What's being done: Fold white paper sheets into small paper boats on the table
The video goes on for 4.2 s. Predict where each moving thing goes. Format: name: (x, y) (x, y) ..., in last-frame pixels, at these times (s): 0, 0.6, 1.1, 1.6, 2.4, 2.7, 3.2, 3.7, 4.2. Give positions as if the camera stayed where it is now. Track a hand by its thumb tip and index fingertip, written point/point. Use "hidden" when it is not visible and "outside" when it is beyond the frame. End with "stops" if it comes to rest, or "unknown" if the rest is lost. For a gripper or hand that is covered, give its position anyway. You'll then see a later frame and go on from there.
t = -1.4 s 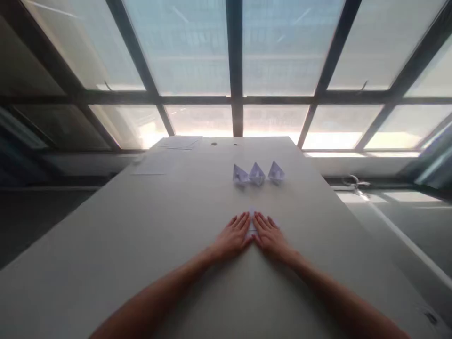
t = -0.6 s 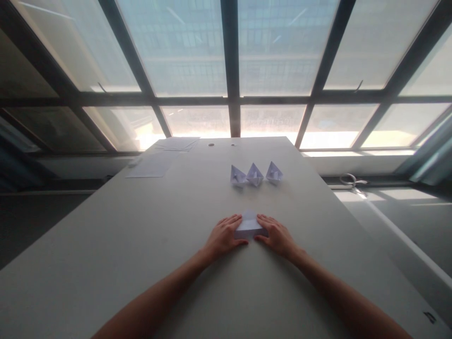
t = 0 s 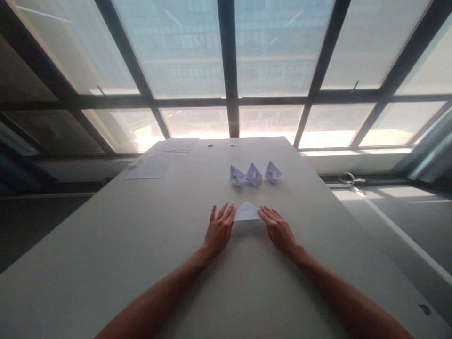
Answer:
partly folded white paper sheet: (246, 214) (250, 220) (251, 219) (251, 217) (250, 217) (250, 216) (255, 218) stops
left hand: (229, 220)/(238, 210) (258, 243)/(255, 219) (255, 241)/(250, 218) (243, 227)/(237, 211) (240, 225)/(239, 212) (239, 224)/(239, 211) (234, 211)/(237, 208) (239, 217)/(241, 216) (237, 217)/(235, 218)
right hand: (270, 222)/(257, 211) (263, 234)/(254, 217) (253, 234)/(253, 216) (263, 224)/(266, 209) (262, 225)/(258, 216) (263, 222)/(260, 211) (267, 216)/(265, 217) stops

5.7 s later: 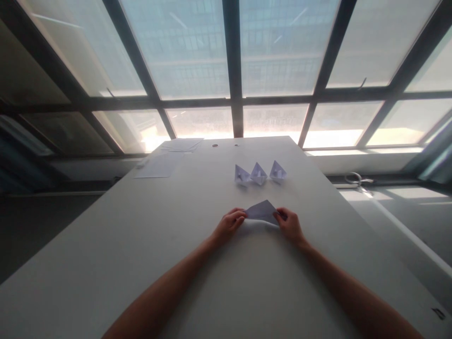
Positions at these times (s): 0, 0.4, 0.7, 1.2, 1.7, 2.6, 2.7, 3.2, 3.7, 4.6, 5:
partly folded white paper sheet: (261, 212) (261, 211) (261, 210) (261, 212) (262, 212) (261, 212) (261, 211) (260, 215) (257, 218) (251, 211) (251, 208)
left hand: (244, 217)/(248, 219) (243, 214)/(243, 219) (242, 213)/(241, 217) (243, 216)/(244, 216) (246, 221)/(245, 216) (244, 216)/(244, 216) (244, 218)/(246, 213) (244, 216)/(246, 214) (245, 219)/(249, 213) (239, 211)/(242, 208) (239, 210)/(241, 208)
right hand: (273, 212)/(272, 214) (274, 212)/(273, 213) (274, 211)/(273, 213) (273, 211)/(272, 213) (273, 212)/(272, 214) (273, 213)/(272, 214) (272, 212)/(272, 214) (273, 214)/(272, 216) (268, 219)/(266, 222) (270, 217)/(270, 215) (273, 215)/(271, 215)

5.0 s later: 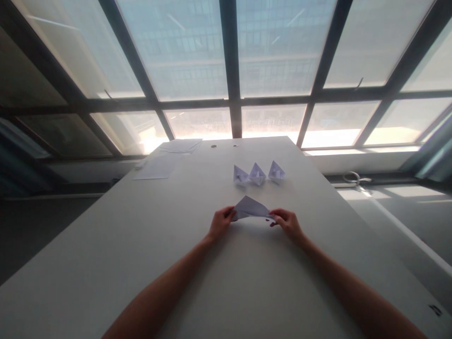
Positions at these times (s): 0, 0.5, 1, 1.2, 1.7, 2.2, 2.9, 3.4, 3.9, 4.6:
partly folded white paper sheet: (250, 208) (251, 209) (252, 209) (252, 209) (251, 210) (253, 212) (255, 217) (252, 220) (250, 237) (252, 236)
left hand: (238, 211)/(240, 209) (239, 212)/(242, 211) (239, 212)/(242, 211) (239, 212)/(242, 211) (239, 212)/(241, 212) (242, 215)/(243, 219) (241, 221)/(248, 219) (248, 230)/(248, 234) (252, 240)/(256, 217) (249, 233)/(257, 219)
right hand: (272, 215)/(270, 215) (273, 211)/(273, 209) (274, 210)/(274, 204) (275, 209)/(278, 207) (270, 213)/(268, 215) (274, 210)/(272, 207) (276, 213)/(275, 209) (263, 225)/(260, 215) (258, 230)/(253, 215) (253, 239)/(256, 216)

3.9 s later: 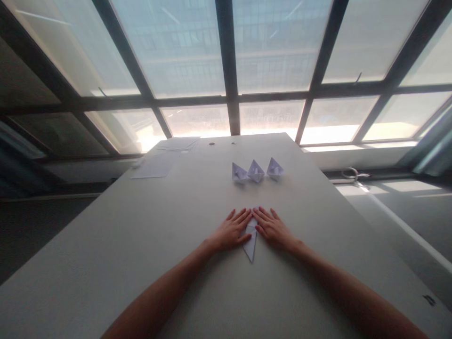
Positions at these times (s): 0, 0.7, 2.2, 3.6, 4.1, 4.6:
partly folded white paper sheet: (249, 234) (251, 233) (252, 219) (260, 225) stops
right hand: (257, 227)/(252, 212) (252, 236)/(255, 212) (261, 233)/(258, 221) (263, 229)/(268, 213) stops

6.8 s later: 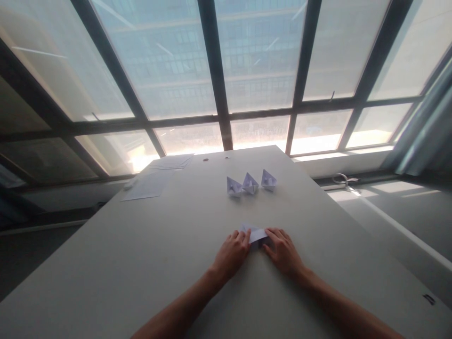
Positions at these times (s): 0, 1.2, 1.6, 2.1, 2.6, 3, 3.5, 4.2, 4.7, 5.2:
partly folded white paper sheet: (254, 236) (260, 243) (255, 235) (259, 241) (260, 249) stops
left hand: (249, 244)/(253, 232) (245, 232)/(255, 228) (250, 236)/(245, 219) (252, 242)/(255, 228) (264, 259)/(261, 233) (259, 257)/(262, 236) (258, 253)/(259, 233) (266, 266)/(258, 232) (264, 261)/(257, 232) (268, 270)/(257, 232)
right hand: (266, 244)/(264, 231) (273, 238)/(262, 230) (274, 232)/(270, 216) (264, 243)/(265, 222) (263, 248)/(257, 231) (264, 250)/(258, 233) (268, 249)/(258, 233) (270, 243)/(265, 227) (267, 246)/(262, 230) (266, 257)/(261, 231)

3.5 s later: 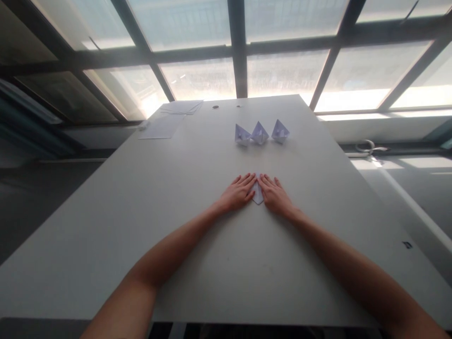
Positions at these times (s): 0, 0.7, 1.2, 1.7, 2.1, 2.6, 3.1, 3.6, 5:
left hand: (255, 193)/(258, 178) (259, 203)/(257, 177) (258, 199)/(256, 178) (260, 205)/(256, 177) (254, 204)/(259, 183) (251, 194)/(256, 191) (248, 183)/(254, 183) (244, 183)/(252, 175) (254, 196)/(258, 179)
right hand: (264, 191)/(257, 178) (266, 187)/(265, 174) (264, 189)/(262, 177) (261, 196)/(260, 177) (263, 194)/(258, 180) (263, 192)/(257, 182) (267, 184)/(264, 187) (269, 184)/(265, 182) (261, 192)/(257, 177)

